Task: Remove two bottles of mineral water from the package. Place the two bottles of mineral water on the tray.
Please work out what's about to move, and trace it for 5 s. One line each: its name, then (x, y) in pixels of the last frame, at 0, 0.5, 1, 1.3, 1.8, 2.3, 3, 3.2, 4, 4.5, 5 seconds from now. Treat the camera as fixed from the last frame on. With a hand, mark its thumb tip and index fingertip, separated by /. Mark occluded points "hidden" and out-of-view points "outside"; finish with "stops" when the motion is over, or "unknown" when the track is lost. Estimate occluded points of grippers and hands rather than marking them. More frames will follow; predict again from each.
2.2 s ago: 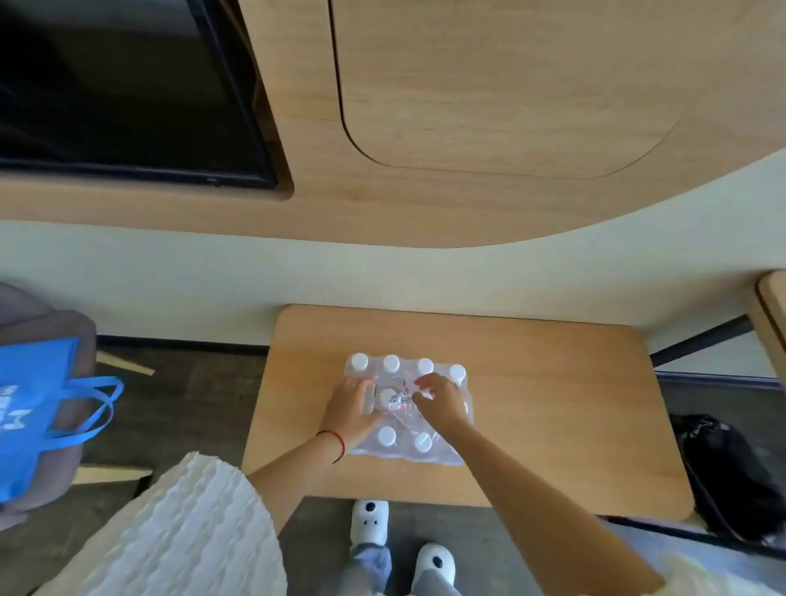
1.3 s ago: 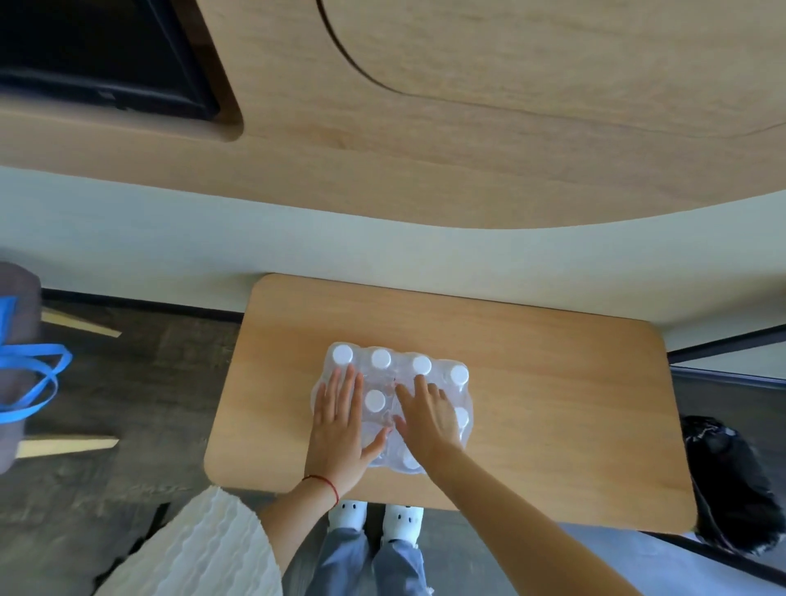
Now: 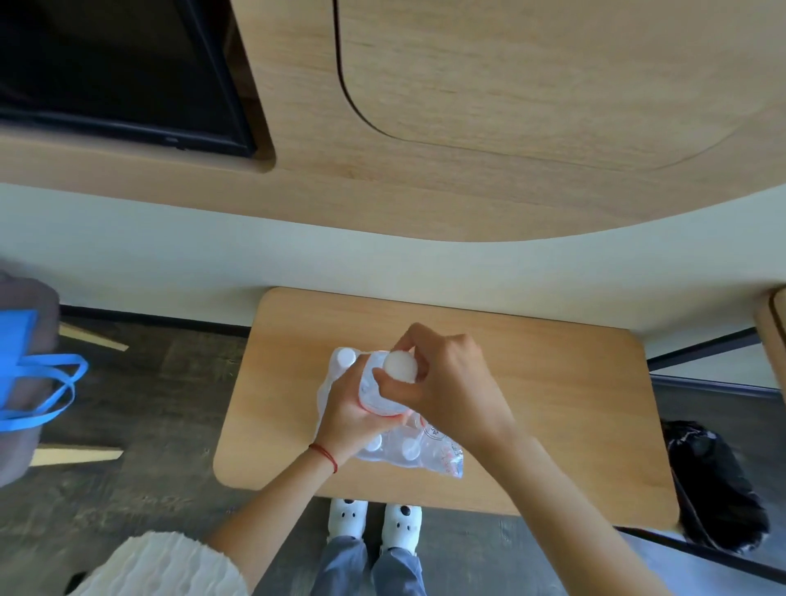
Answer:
clear water bottle with white cap and red label: (384, 386) (352, 392) (344, 381) (374, 361) (590, 464) outside outside outside outside outside outside
clear water bottle with white cap and red label: hidden hidden (420, 394) (508, 403) outside outside outside outside outside outside outside
left hand: (413, 416)/(397, 367) (381, 410)/(359, 374) (375, 407)/(358, 372) (412, 399)/(389, 359) (641, 534)/(597, 455) outside outside outside outside outside outside
right hand: (384, 372)/(396, 360) (379, 406)/(370, 395) (421, 395)/(437, 384) (501, 370)/(517, 351) outside outside unknown

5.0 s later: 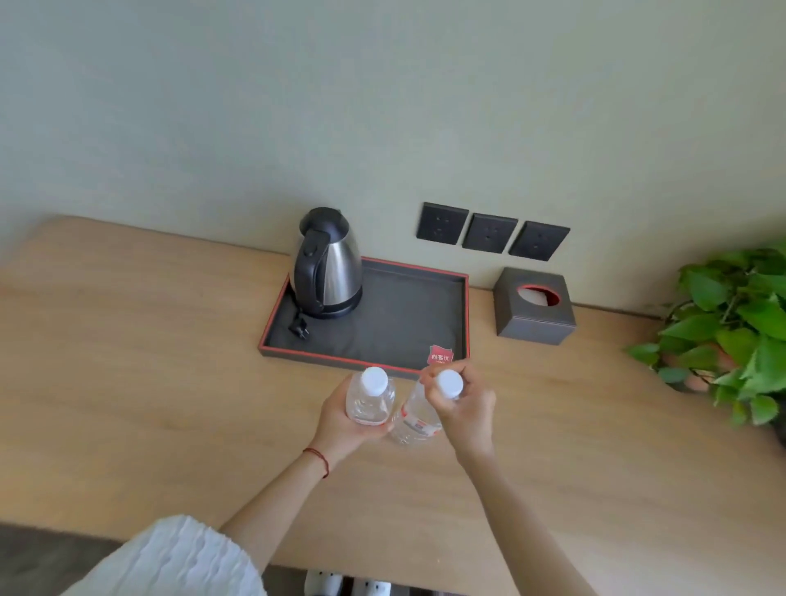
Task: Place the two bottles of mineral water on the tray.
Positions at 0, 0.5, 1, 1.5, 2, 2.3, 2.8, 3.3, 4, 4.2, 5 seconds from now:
clear water bottle with white cap and red label: (370, 403) (372, 404) (373, 413) (375, 393) (380, 388) (379, 385) (382, 387) (374, 341) (404, 252) (406, 253) (409, 243)
clear water bottle with white cap and red label: (425, 409) (420, 416) (416, 416) (435, 340) (433, 257) (435, 254) stops
left hand: (397, 426)/(376, 389) (399, 439)/(387, 392) (394, 369)/(393, 372) (389, 376)/(387, 381) (386, 373)/(384, 375) (386, 372)/(384, 374) (395, 383)/(379, 373) (393, 323)/(369, 317) (393, 225)/(408, 226) (404, 225)/(422, 226) (410, 223)/(412, 208)
right hand: (426, 382)/(432, 383) (411, 392)/(419, 383) (406, 386)/(436, 357) (439, 305)/(461, 294) (445, 236)/(444, 225) (450, 226)/(446, 214) stops

